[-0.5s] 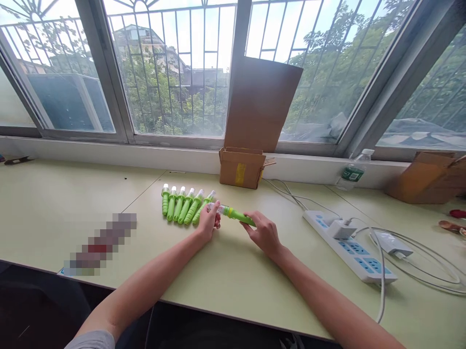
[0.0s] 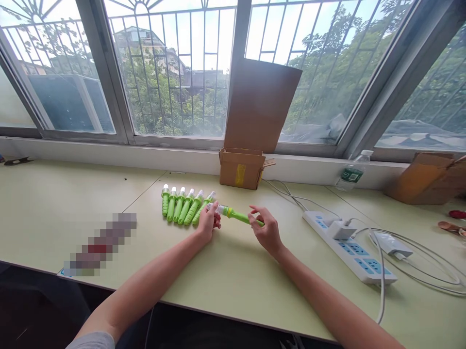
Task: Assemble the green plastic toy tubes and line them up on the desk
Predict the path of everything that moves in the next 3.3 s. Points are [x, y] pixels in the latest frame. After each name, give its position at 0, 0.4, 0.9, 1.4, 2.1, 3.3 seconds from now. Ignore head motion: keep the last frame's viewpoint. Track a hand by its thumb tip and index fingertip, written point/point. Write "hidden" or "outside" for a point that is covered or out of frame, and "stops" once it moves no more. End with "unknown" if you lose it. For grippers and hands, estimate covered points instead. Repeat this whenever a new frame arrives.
right hand: [250, 216]/[250, 208] [259, 210]/[259, 205] [260, 208]/[258, 207] [262, 209]/[259, 208] [262, 209]/[258, 207] [261, 207]/[259, 217]

